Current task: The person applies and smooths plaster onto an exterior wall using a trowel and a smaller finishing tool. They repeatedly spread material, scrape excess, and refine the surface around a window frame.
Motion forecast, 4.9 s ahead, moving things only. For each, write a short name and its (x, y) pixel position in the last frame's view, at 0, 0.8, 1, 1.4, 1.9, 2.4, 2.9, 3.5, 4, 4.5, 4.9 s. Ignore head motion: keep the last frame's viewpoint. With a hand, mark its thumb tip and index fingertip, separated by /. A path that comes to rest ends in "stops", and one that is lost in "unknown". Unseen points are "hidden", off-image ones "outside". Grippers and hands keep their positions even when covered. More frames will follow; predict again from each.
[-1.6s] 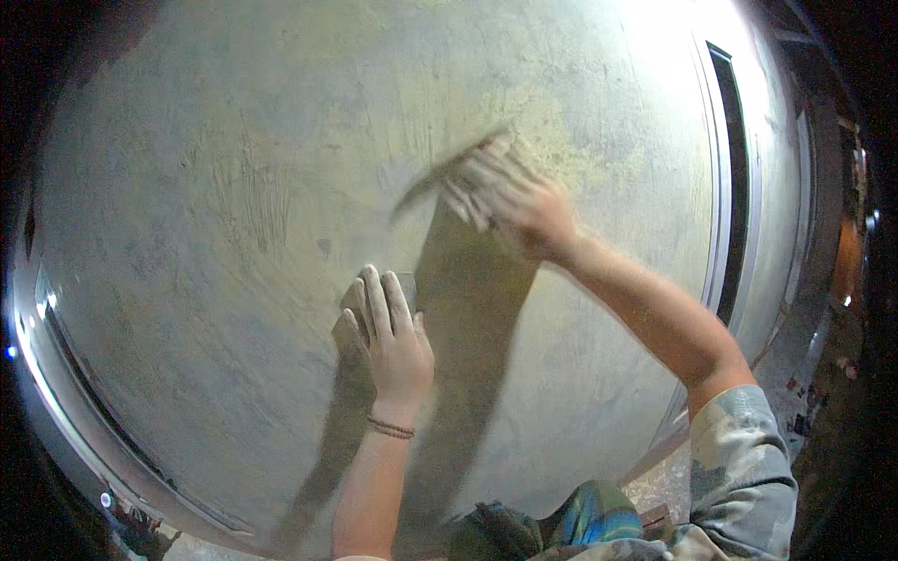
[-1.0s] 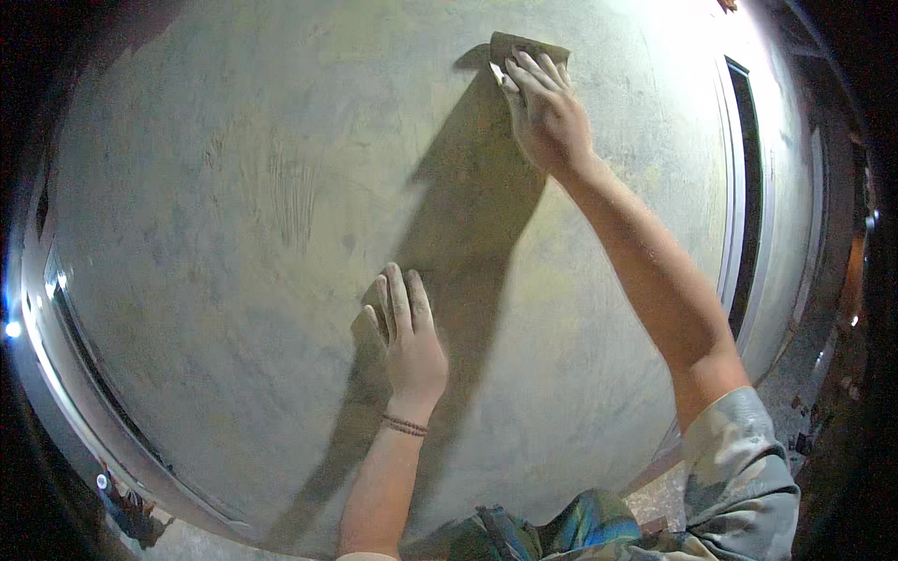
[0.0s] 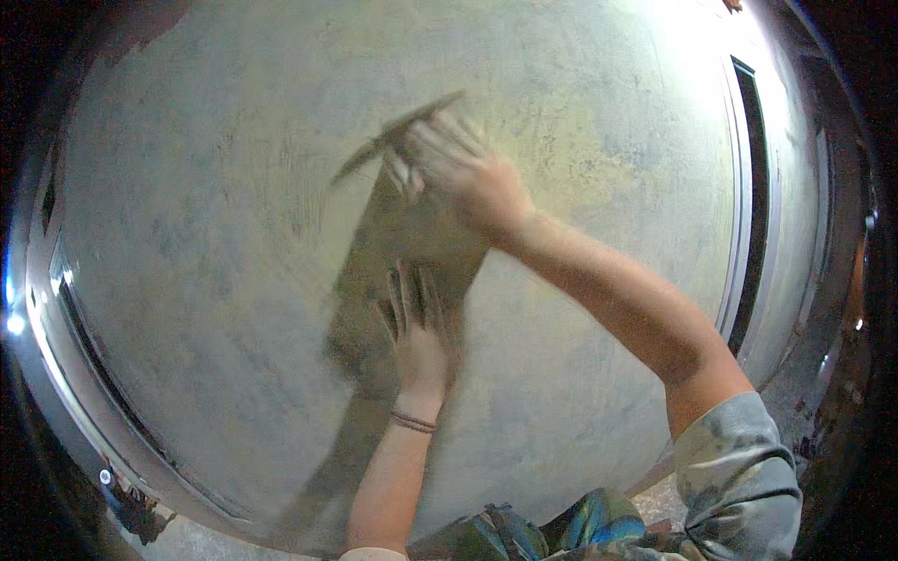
folded sandpaper sheet: (428, 130) (601, 96) (513, 239) (558, 242) (524, 341) (523, 357) (551, 306) (604, 218) (579, 251) (548, 289) (593, 214)
right hand: (444, 180)/(423, 151) (579, 150)/(576, 121) (531, 250)/(520, 225) (549, 266)/(547, 240) (535, 341)/(530, 321) (531, 359)/(526, 339) (542, 331)/(542, 308) (571, 263)/(576, 244) (555, 291)/(554, 271) (533, 312)/(527, 294) (552, 276)/(551, 255)

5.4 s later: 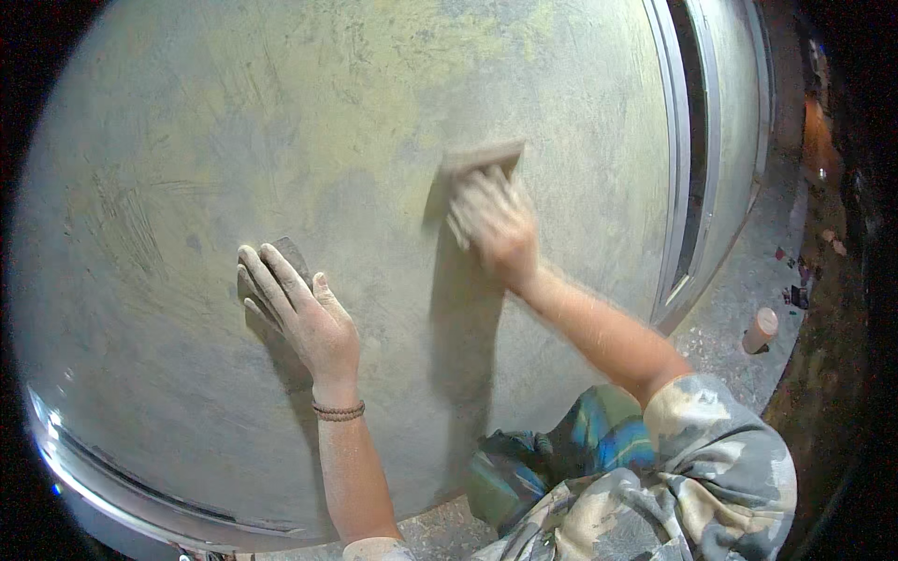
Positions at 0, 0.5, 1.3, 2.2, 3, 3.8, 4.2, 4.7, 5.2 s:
folded sandpaper sheet: (484, 171) (474, 271) (572, 13) (448, 20) outside outside (251, 66) outside outside
metal putty scraper: (283, 265) (281, 263) (280, 267) hidden (287, 262) (287, 266) (284, 258) (287, 252) (299, 250)
right hand: (468, 219)/(462, 200) (474, 272)/(467, 254) (526, 65)/(520, 46) (434, 86)/(426, 63) (368, 36)/(348, 3) outside (287, 125)/(241, 119) (276, 31)/(246, 14) (230, 69)/(200, 50)

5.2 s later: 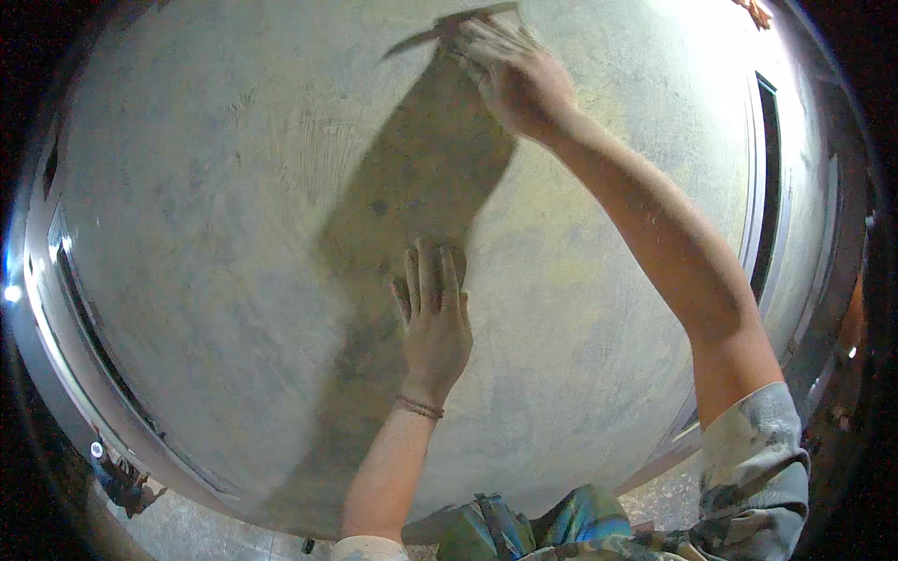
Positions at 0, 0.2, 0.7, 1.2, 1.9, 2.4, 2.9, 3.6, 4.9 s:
folded sandpaper sheet: (480, 28) (412, 164) (464, 201) (525, 243) (589, 104) (540, 159) (550, 214) (652, 137) (685, 159)
metal putty scraper: (442, 269) (444, 283) (443, 285) (440, 280) (438, 279) (436, 279) (441, 279) (434, 279) (429, 283)
right hand: (465, 102)/(447, 68) (429, 215)/(400, 196) (480, 250)/(449, 229) (541, 262)/(514, 237) (572, 161)/(572, 129) (528, 215)/(524, 185) (536, 244)/(529, 211) (626, 180)/(630, 159) (663, 191)/(665, 179)

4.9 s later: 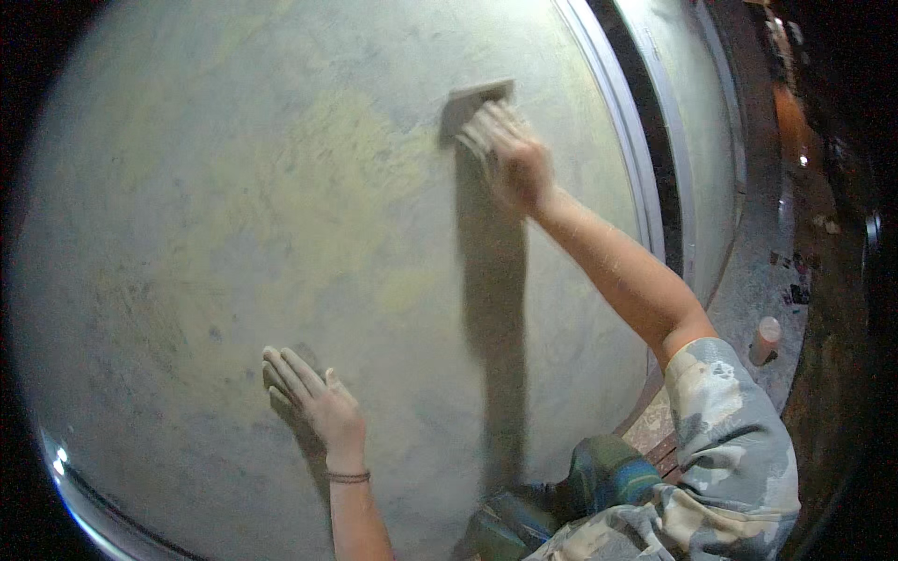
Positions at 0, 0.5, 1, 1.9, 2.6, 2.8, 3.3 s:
folded sandpaper sheet: (484, 104) (433, 112) (432, 129) (492, 162) (364, 231) (389, 80) (283, 158)
left hand: (327, 370)/(279, 351) (331, 369)/(284, 348) (336, 364)/(288, 342) (334, 364)/(288, 344) (332, 363)/(286, 340) stops
right hand: (473, 153)/(473, 137) (428, 161)/(423, 140) (435, 178)/(430, 159) (478, 220)/(477, 198) (392, 258)/(358, 236) (384, 130)/(376, 103) (292, 203)/(278, 173)

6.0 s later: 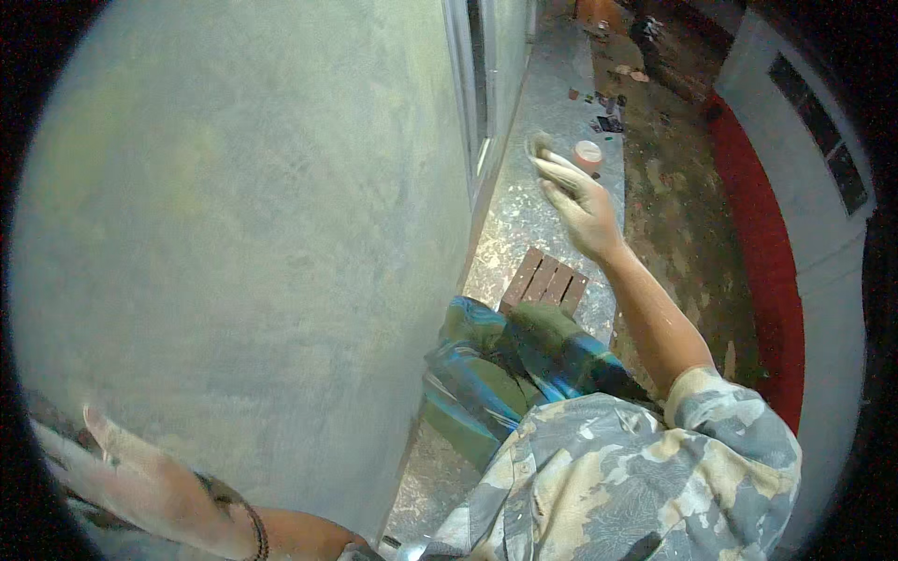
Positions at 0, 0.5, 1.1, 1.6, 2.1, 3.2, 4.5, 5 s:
folded sandpaper sheet: (540, 150) (351, 95) (361, 103) (389, 108) (466, 89) (627, 277) (446, 49) outside
metal putty scraper: (63, 428) (56, 377) (74, 357) (101, 406) (93, 445) (47, 335) (207, 192) (274, 124)
right hand: (544, 183)/(536, 159) (345, 146)/(345, 113) (354, 147)/(359, 114) (399, 148)/(379, 117) (464, 111)/(457, 86) (614, 284)/(613, 286) (452, 76)/(437, 51) (373, 21)/(349, 4)

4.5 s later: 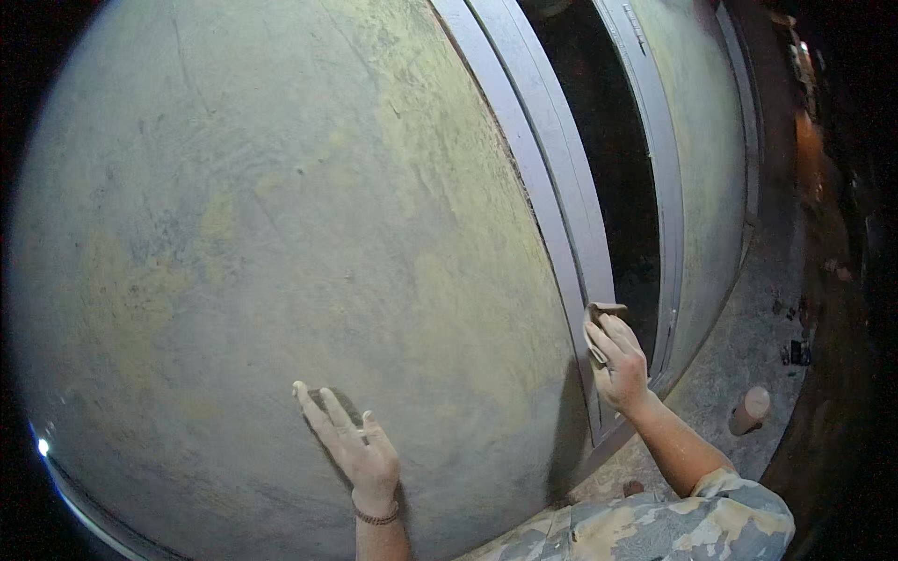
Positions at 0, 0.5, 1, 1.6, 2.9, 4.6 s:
folded sandpaper sheet: (603, 323) (503, 262) (522, 372) (544, 356) (526, 365) (544, 407)
metal putty scraper: (341, 411) (403, 382) (455, 307) (471, 263) (427, 256) (406, 381)
left hand: (360, 416)/(318, 387) (433, 381)/(395, 354) (478, 310)/(420, 274) (499, 292)/(492, 316) (431, 265)/(456, 249) (416, 388)/(433, 374)
right hand: (600, 353)/(593, 325) (518, 306)/(499, 283) (520, 389)/(508, 368) (517, 369)/(508, 351) (500, 352)/(480, 346) (526, 407)/(526, 397)

